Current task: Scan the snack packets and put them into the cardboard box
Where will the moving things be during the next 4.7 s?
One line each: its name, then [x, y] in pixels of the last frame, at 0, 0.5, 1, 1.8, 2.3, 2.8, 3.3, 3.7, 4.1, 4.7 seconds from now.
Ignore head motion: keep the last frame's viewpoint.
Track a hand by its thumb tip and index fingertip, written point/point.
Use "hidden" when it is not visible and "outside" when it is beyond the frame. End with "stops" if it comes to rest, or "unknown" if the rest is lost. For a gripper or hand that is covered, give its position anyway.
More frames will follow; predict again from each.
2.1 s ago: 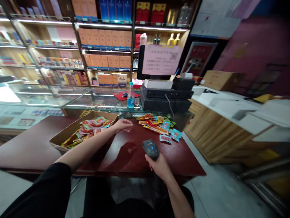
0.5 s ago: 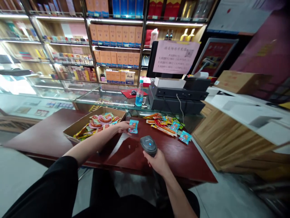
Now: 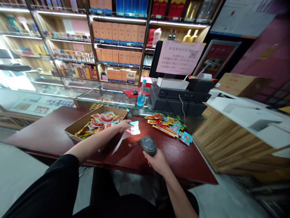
gray handheld barcode scanner: [149, 145] [147, 144] [142, 144] [179, 153] [172, 150] [164, 149] [156, 157] [154, 158] [153, 156] [148, 150]
small blue snack packet: [135, 128] [125, 120] hidden hidden hidden hidden hidden hidden hidden hidden
long yellow sausage packet: hidden hidden hidden hidden [146, 127] [143, 129] [145, 135] [144, 133] [140, 129] [97, 128]
left hand: [138, 129]/[135, 126] [128, 121]/[124, 118] [115, 117]/[112, 115] [158, 118]/[156, 115] [145, 128]/[147, 130] [145, 131]/[140, 128] [150, 135]/[143, 133] [149, 132]/[144, 132] [146, 129]/[140, 128] [115, 116]/[111, 115]

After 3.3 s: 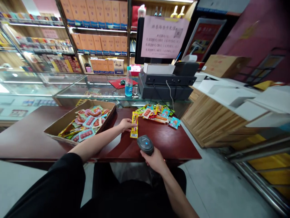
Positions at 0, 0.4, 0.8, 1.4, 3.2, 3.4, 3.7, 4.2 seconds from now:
gray handheld barcode scanner: [145, 144] [144, 145] [142, 144] [137, 139] [141, 139] [141, 139] [143, 140] [138, 136]
long yellow sausage packet: [135, 125] [133, 123] [129, 120] [83, 124] [85, 121] stops
small yellow snack packet: hidden hidden hidden hidden [128, 121] [130, 121] [131, 122] [122, 116]
left hand: [139, 125]/[133, 123] [138, 122]/[133, 122] [134, 119]/[128, 119] [99, 109]/[95, 109] [130, 124]/[128, 120] [131, 125]/[130, 120] [133, 125]/[132, 121] [124, 120]/[123, 115]
right hand: [141, 151]/[142, 150] [139, 152]/[141, 152] [138, 150]/[140, 150] [133, 146]/[136, 147] [136, 145]/[138, 145] unknown

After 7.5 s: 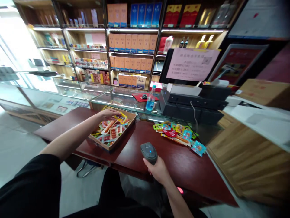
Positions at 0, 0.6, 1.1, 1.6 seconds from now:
gray handheld barcode scanner: [149, 153] [158, 155] [188, 168] [194, 172]
left hand: [123, 115]/[120, 115] [133, 123]/[131, 122] [168, 131]/[163, 129] [172, 133]/[167, 130]
right hand: [143, 159]/[145, 160] [152, 161]/[154, 162] [182, 171]/[181, 171] [189, 174]/[188, 173]

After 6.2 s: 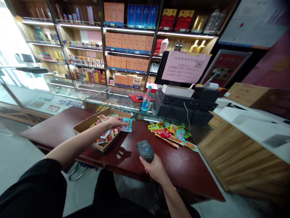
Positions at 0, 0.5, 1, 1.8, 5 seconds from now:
gray handheld barcode scanner: [145, 151] [141, 151] [159, 159] [195, 174] [187, 168]
small blue snack packet: [127, 125] [104, 132] hidden hidden hidden
long yellow snack stick packet: [167, 140] [167, 140] [167, 140] [168, 142] [100, 121]
left hand: [129, 126]/[127, 123] [105, 122]/[102, 120] [148, 132]/[144, 129] [169, 145]/[169, 142] [164, 134]/[159, 133]

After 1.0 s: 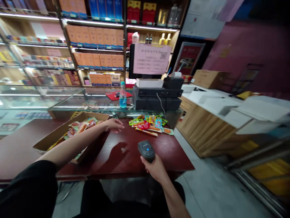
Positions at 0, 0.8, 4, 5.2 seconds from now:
gray handheld barcode scanner: [138, 152] [170, 156] [163, 152] [148, 145]
long yellow snack stick packet: [147, 131] [149, 133] [74, 129] [74, 129]
red snack packet: [144, 126] hidden [143, 125] [135, 129]
left hand: [126, 129]/[123, 126] [150, 135]/[149, 132] [144, 126]/[140, 127] [132, 127]/[130, 127]

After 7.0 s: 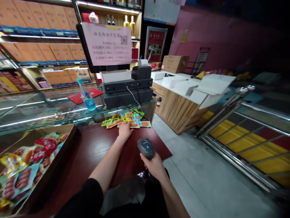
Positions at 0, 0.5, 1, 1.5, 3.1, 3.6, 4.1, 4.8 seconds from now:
gray handheld barcode scanner: [146, 148] [145, 150] [110, 147] [104, 154] hidden hidden [157, 148] [121, 151]
long yellow and orange sausage packet: [129, 126] [126, 134] [95, 137] [86, 135] [42, 155] stops
small blue snack packet: [136, 119] [136, 119] [136, 119] [136, 119] [136, 119] [136, 119] [138, 124] [106, 138]
left hand: [133, 130]/[133, 123] [125, 135]/[126, 133] [87, 138]/[89, 138] [74, 139]/[75, 140] [69, 134]/[70, 133] [139, 122]/[136, 123] [137, 127]/[136, 124] [108, 139]/[105, 136]
right hand: [140, 153]/[142, 155] [139, 156]/[140, 157] [103, 158]/[109, 161] [97, 165]/[102, 163] unknown

